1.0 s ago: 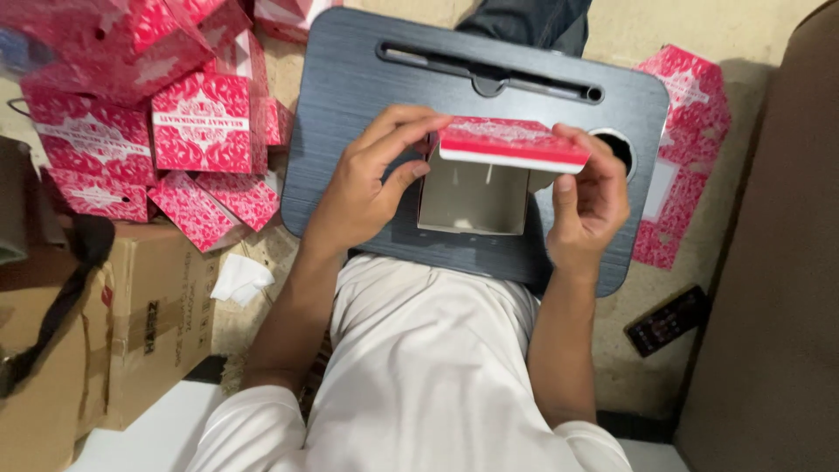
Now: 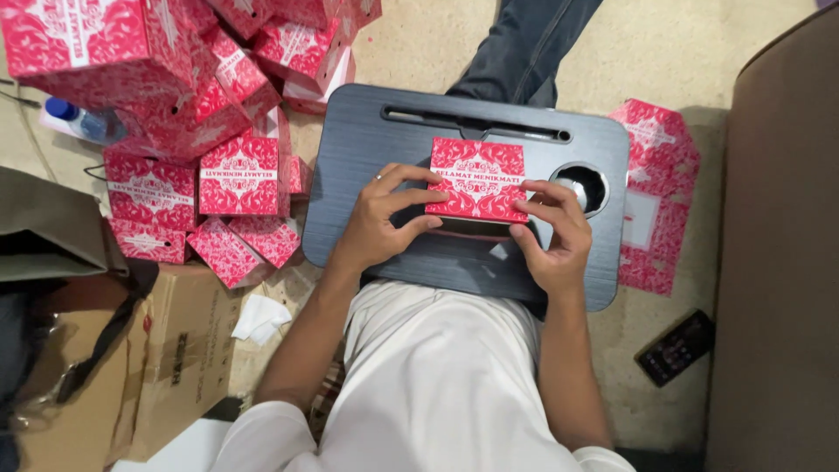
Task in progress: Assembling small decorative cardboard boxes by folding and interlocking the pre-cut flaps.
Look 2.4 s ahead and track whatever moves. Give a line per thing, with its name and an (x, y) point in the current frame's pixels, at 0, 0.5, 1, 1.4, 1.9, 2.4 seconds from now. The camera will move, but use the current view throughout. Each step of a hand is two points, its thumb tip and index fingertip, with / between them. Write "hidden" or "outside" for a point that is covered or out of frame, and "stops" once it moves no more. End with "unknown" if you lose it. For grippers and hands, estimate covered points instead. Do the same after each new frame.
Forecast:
pink patterned cardboard box: (477, 184) (475, 185) (479, 177) (503, 169) (480, 187) (91, 5)
left hand: (445, 220)/(446, 199) (439, 225)/(437, 217) (433, 228)/(441, 192) (466, 239)/(461, 178) (448, 275)/(440, 172) (248, 132)/(13, 77)
right hand: (508, 223)/(517, 201) (503, 236)/(504, 223) (504, 238)/(508, 208) (540, 226)/(551, 199) (546, 249)/(543, 193) (682, 233)/(712, 212)

